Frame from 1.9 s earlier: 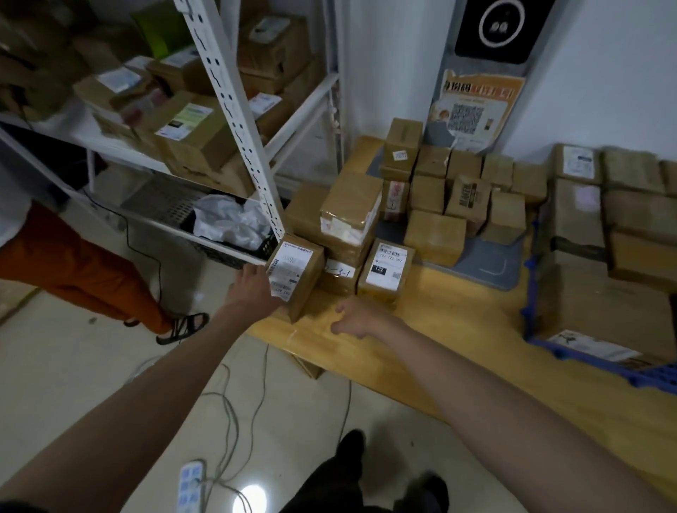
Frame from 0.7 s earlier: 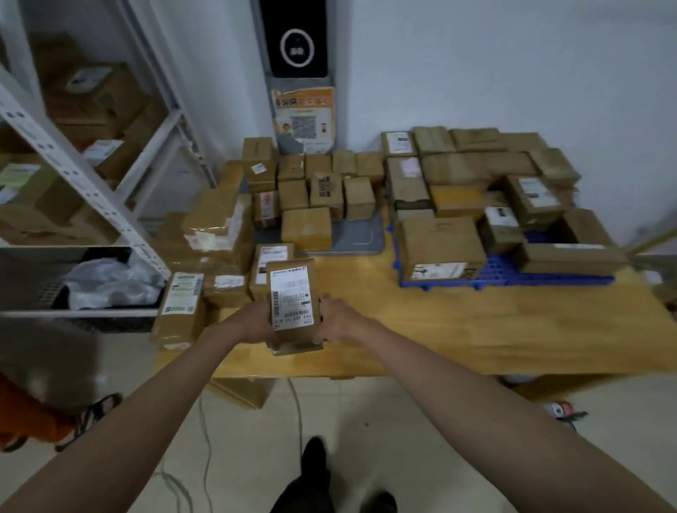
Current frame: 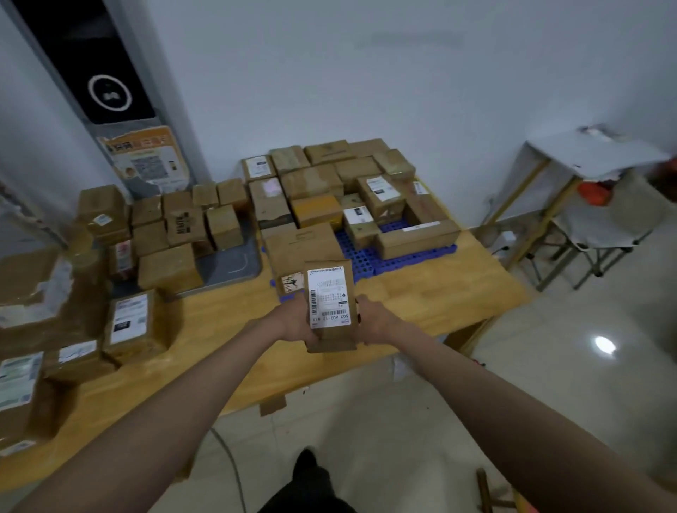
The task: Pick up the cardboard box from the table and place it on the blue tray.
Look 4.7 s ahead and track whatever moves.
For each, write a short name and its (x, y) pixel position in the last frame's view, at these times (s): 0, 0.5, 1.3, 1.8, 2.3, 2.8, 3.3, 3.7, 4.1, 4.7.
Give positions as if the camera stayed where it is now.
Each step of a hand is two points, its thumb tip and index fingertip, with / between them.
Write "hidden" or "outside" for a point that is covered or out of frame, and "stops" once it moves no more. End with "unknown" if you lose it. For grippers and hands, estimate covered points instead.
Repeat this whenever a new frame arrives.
cardboard box with long white barcode label: (331, 304) (391, 260) (371, 211) (361, 194) stops
left hand: (319, 345)/(308, 299) (382, 289)/(367, 257) (369, 234)/(352, 214) (366, 211)/(355, 195) (358, 214)/(349, 201) (325, 197)/(312, 190) (286, 240)/(267, 233) (236, 266)/(219, 260) (142, 298)/(127, 301) (6, 335)/outside
right hand: (345, 328)/(349, 309) (409, 287)/(409, 261) (390, 230)/(388, 209) (380, 204)/(375, 191) (380, 206)/(373, 195) (367, 183)/(362, 171) (321, 211)/(307, 203) (279, 236)/(262, 228) (190, 259)/(180, 251) (78, 297)/(80, 289)

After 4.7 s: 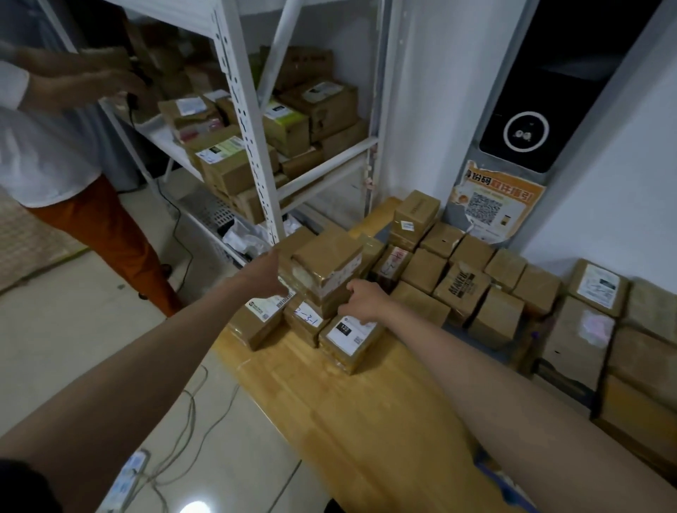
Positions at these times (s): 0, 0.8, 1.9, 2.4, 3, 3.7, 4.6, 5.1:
taped cardboard box with white side label: (327, 262) (451, 264) outside outside outside outside outside outside
left hand: (287, 294)/(277, 247) (433, 297)/(433, 254) outside outside outside outside outside outside/(674, 511)
right hand: (340, 310)/(347, 296) (444, 304)/(463, 280) outside outside outside outside outside outside

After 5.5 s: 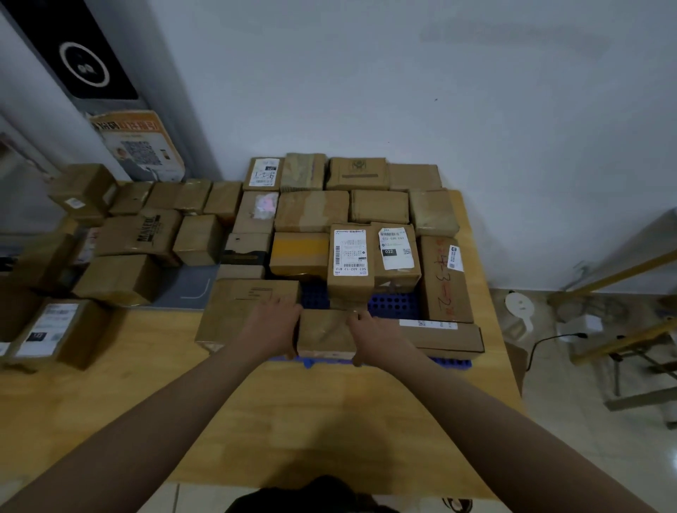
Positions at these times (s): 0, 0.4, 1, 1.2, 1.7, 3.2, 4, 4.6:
cardboard box with 122 label and yellow tape: (60, 332) (60, 332) (60, 332) (60, 332) (60, 332) (73, 375) (120, 509) outside
left hand: (295, 356)/(298, 309) (218, 419)/(210, 364) (34, 480)/(29, 439) outside outside (23, 424)/(36, 382) outside/(79, 506) outside/(318, 512)
right hand: (358, 356)/(355, 324) (287, 380)/(281, 340) (109, 430)/(111, 384) (46, 449)/(56, 403) (1, 414)/(21, 376) (54, 409)/(79, 382) outside outside

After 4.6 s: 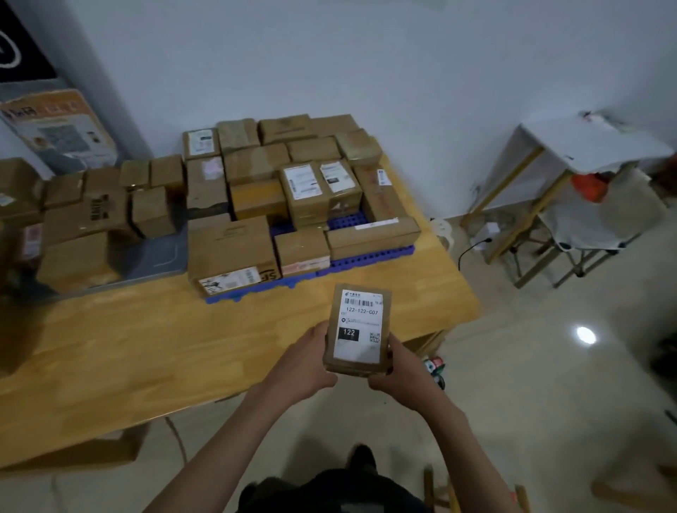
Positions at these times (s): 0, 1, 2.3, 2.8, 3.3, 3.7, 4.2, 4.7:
cardboard box with 122 label and yellow tape: (359, 330) (364, 197) (347, 206) (353, 207) stops
left hand: (337, 378)/(340, 323) (367, 220)/(353, 193) (331, 216)/(325, 194) (334, 210)/(323, 188) (338, 214)/(325, 188) (339, 213)/(326, 190) (331, 212)/(322, 193) (287, 256)/(278, 242)
right hand: (370, 381)/(371, 332) (382, 199)/(387, 197) (370, 200)/(353, 183) (371, 191)/(379, 180) (389, 205)/(402, 200) (391, 201)/(398, 197) (382, 188)/(369, 178) (338, 220)/(324, 214)

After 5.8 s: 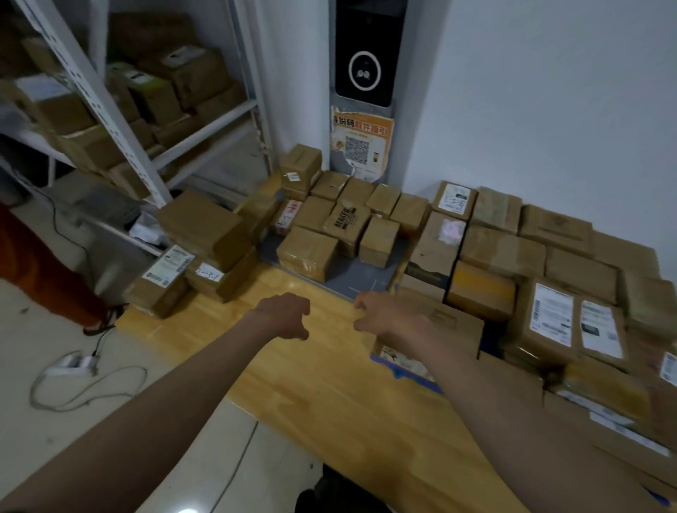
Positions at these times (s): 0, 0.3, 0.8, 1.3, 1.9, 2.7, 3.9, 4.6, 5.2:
plain cardboard box wrapped in clear tape: (307, 253) (307, 253) (307, 253) (311, 257) (309, 266) (395, 283) (585, 329) (634, 258) (623, 237)
left hand: (309, 333)/(309, 308) (303, 312)/(302, 292) (292, 271)/(289, 254) (292, 260)/(285, 227) (283, 269)/(286, 240) (368, 296)/(373, 262) (572, 345)/(578, 290) (642, 263)/(637, 228) (642, 237)/(629, 211)
right hand: (356, 322)/(355, 301) (347, 306)/(347, 291) (332, 278)/(341, 269) (320, 265)/(324, 261) (311, 275)/(328, 265) (394, 302)/(404, 299) (627, 367)/(663, 356) outside (668, 246)/outside

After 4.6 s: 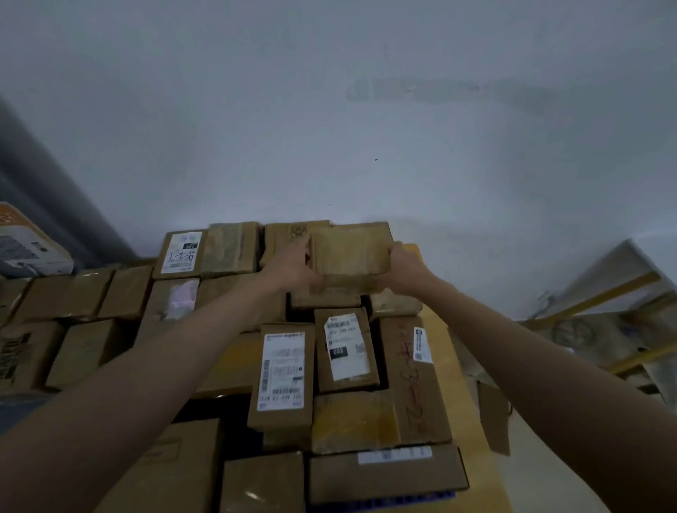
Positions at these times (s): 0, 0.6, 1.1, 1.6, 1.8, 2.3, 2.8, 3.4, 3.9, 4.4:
plain cardboard box wrapped in clear tape: (351, 255) (360, 220) (360, 226) (359, 226) (359, 226) (359, 226) (359, 226) hidden hidden hidden
left hand: (329, 280)/(321, 238) (355, 228)/(341, 202) (342, 242)/(342, 235) (225, 323)/(234, 275) (108, 403)/(129, 343) outside outside outside outside outside
right hand: (376, 278)/(387, 261) (380, 225)/(388, 216) (382, 228)/(387, 221) (312, 314)/(297, 276) (242, 387)/(219, 336) outside outside outside outside outside

